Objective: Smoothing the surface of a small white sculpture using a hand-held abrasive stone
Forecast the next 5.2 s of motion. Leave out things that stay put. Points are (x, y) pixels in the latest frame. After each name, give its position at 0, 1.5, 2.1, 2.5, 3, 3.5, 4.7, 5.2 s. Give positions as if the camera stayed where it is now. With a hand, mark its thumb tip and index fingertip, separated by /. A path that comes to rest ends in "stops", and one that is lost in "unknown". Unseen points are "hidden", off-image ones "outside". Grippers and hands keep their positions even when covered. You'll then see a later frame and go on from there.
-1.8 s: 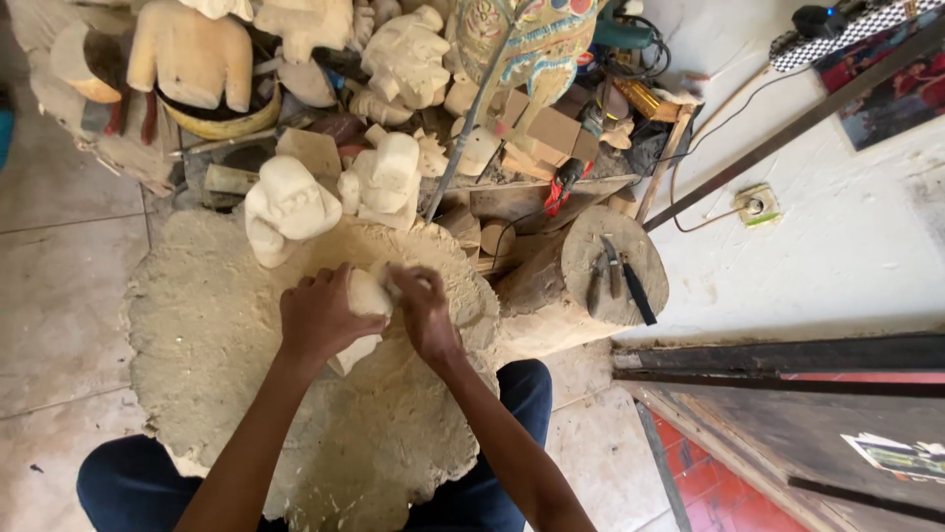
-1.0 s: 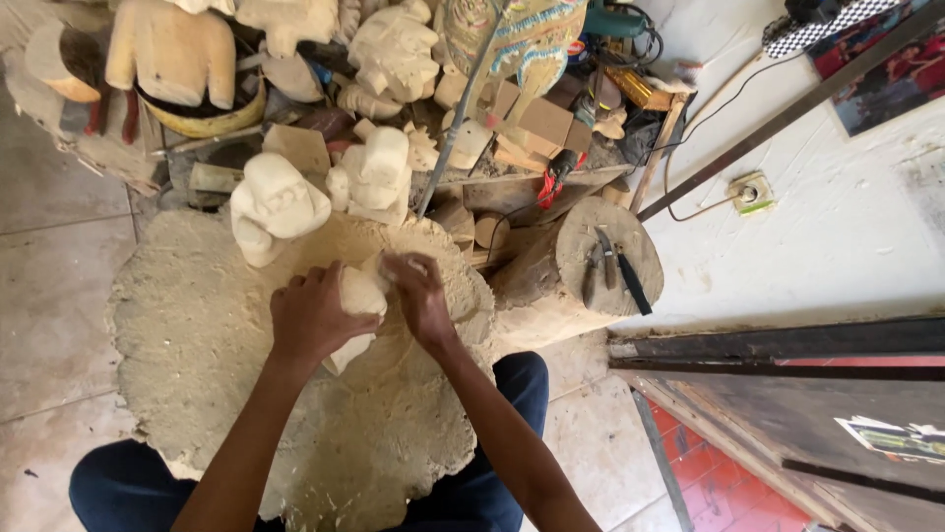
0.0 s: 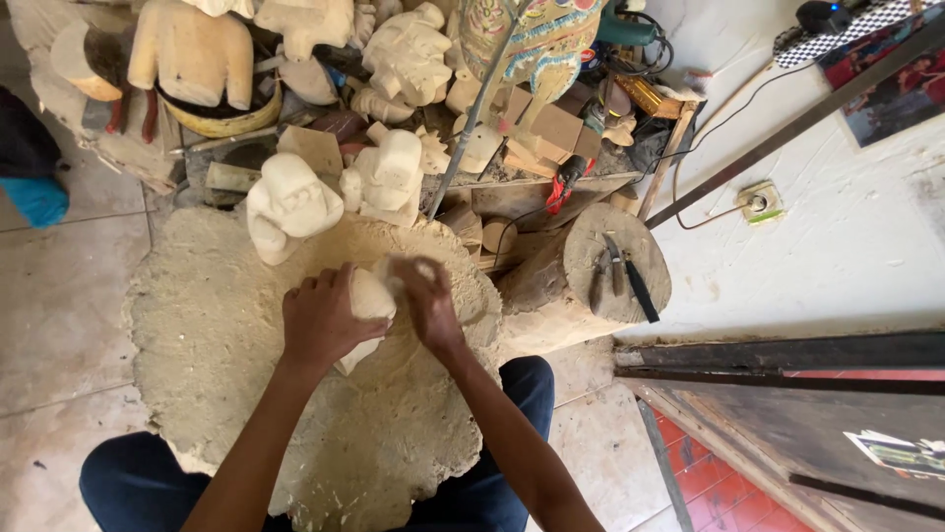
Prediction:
small white carved sculpture: (363, 315) (360, 311) (361, 318) (345, 312) (374, 292) (359, 302) (369, 303) (373, 294)
small grey-white abrasive piece: (385, 270) (367, 294) (375, 287) (393, 280) (338, 314) hidden (385, 272) (389, 271)
left hand: (396, 323)/(346, 268) (389, 338)/(341, 266) (384, 338)/(347, 271) (357, 337)/(285, 281) (370, 340)/(341, 273) (374, 345)/(341, 265) (389, 330)/(337, 256) (383, 333)/(365, 228)
right hand: (392, 286)/(388, 274) (373, 317)/(363, 307) (382, 300)/(369, 287) (403, 291)/(394, 280) (349, 324)/(336, 297) (359, 295)/(353, 272) (390, 283)/(382, 265) (403, 288)/(386, 250)

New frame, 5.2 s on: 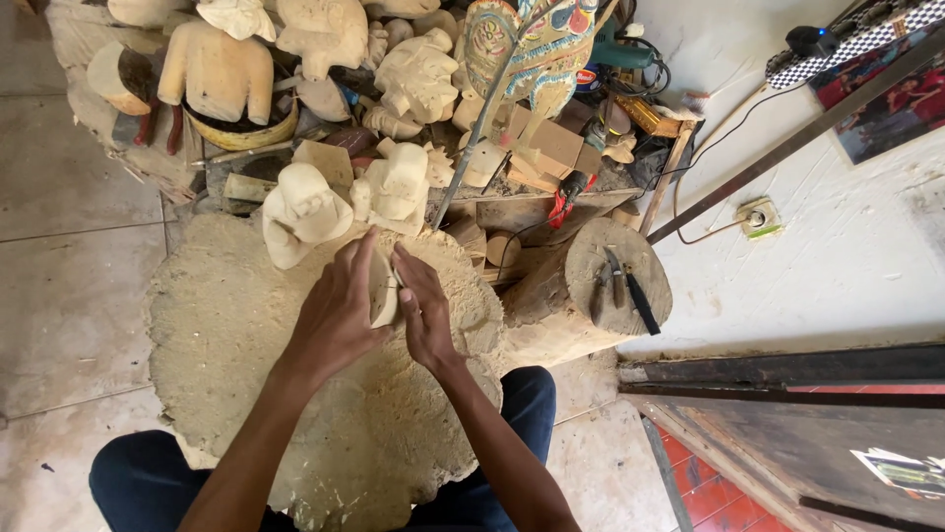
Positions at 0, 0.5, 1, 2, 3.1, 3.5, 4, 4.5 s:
small white carved sculpture: (380, 293) (388, 277) (386, 272) (383, 288) (385, 293) (387, 287) (387, 277) (378, 270)
small grey-white abrasive piece: (396, 270) (406, 266) (422, 254) (414, 263) (395, 267) (414, 264) (411, 259) (386, 275)
left hand: (388, 330)/(374, 230) (413, 318)/(386, 231) (387, 326)/(390, 228) (382, 328)/(371, 257) (398, 328)/(385, 258) (391, 328)/(371, 253) (396, 314)/(372, 245) (396, 307)/(378, 234)
right hand: (408, 286)/(393, 251) (410, 274)/(403, 239) (429, 265)/(406, 247) (413, 290)/(403, 275) (402, 289)/(391, 277) (423, 283)/(412, 271) (423, 280)/(406, 264) (392, 302)/(381, 287)

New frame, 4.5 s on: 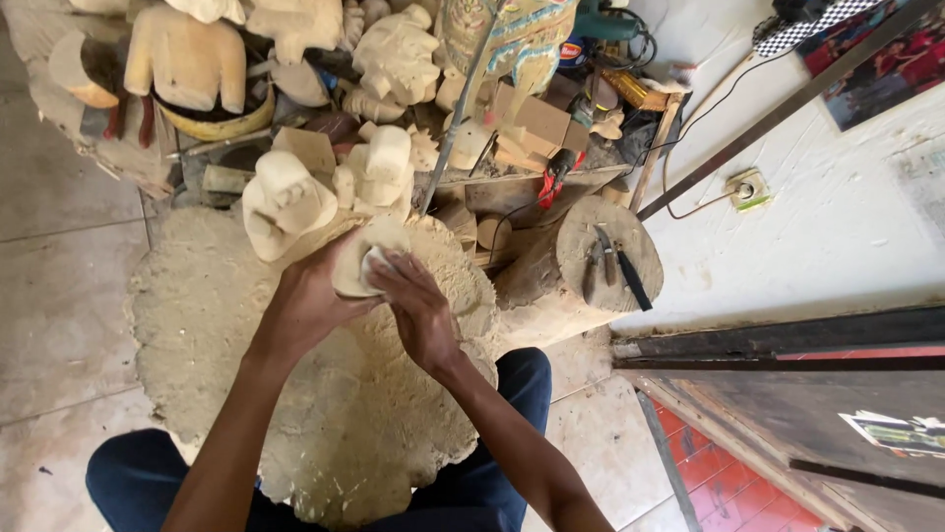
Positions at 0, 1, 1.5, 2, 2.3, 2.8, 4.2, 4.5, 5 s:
small grey-white abrasive piece: (374, 265) (388, 257) (409, 239) (427, 232) (398, 260) (389, 249) (389, 248) (386, 261) (393, 253)
left hand: (386, 296)/(364, 223) (383, 299)/(361, 219) (379, 307)/(363, 231) (382, 316)/(360, 238) (388, 308)/(363, 231) (392, 308)/(370, 238) stops
right hand: (382, 292)/(369, 277) (400, 280)/(384, 267) (417, 257)/(405, 242) (439, 255)/(426, 238) (389, 286)/(376, 274) (391, 274)/(378, 262) (403, 279)/(385, 266) (393, 290)/(378, 277) (404, 280)/(390, 268)

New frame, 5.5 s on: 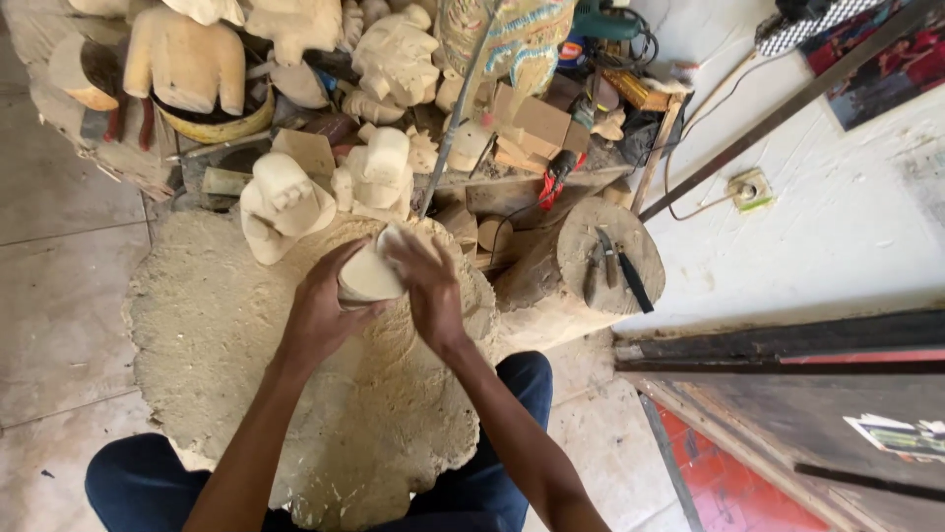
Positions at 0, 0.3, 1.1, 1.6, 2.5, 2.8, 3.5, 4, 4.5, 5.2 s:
small white carved sculpture: (371, 273) (379, 272) (375, 304) (352, 287) (362, 309) (361, 305) (370, 288) (374, 286) (366, 281) (369, 280)
small grey-white abrasive piece: (390, 241) (407, 228) (405, 267) (385, 285) (370, 305) (377, 300) hidden hidden hidden hidden
left hand: (385, 306)/(366, 243) (384, 310)/(362, 245) (363, 287)/(334, 268) (359, 293)/(321, 283) (356, 303)/(337, 256) (362, 321)/(382, 292) (362, 306)/(375, 278) (366, 292)/(376, 274) (370, 298)/(383, 280) (373, 291)/(378, 277)
right hand: (404, 267)/(387, 260) (419, 253)/(407, 236) (423, 284)/(405, 268) (381, 308)/(371, 289) (395, 330)/(399, 290) (406, 315)/(393, 284) (387, 313)/(393, 276) (382, 316)/(400, 271) (385, 312)/(403, 271) (384, 305)/(403, 264)

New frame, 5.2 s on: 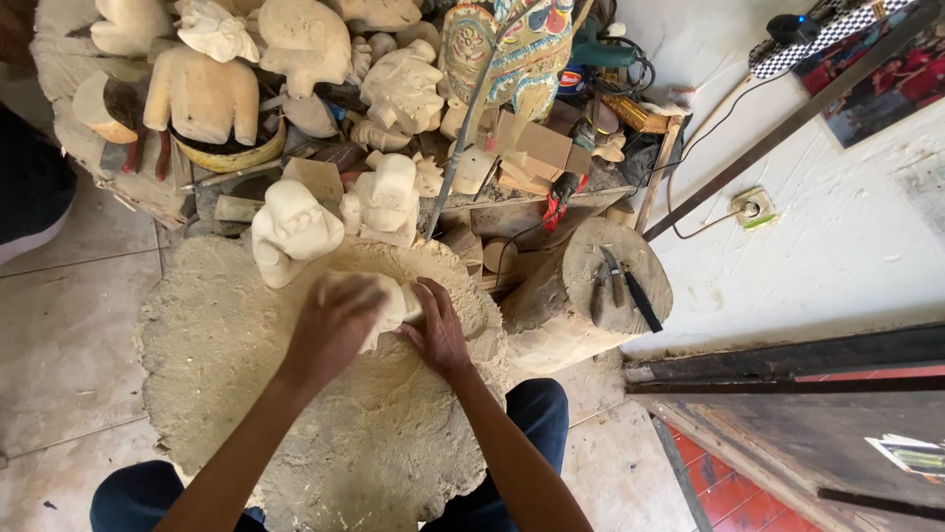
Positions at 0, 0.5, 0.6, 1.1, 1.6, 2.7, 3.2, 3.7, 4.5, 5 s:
small grey-white abrasive piece: hidden hidden (364, 281) hidden hidden (347, 283) (343, 286) (353, 293) hidden hidden
left hand: (381, 313)/(385, 299) (379, 313)/(388, 300) (365, 298)/(373, 282) (359, 287)/(358, 285) (377, 298)/(385, 294) (351, 304)/(360, 282) (349, 306)/(359, 283) (365, 301)/(373, 282) (379, 300)/(383, 293) (356, 297)/(358, 289)

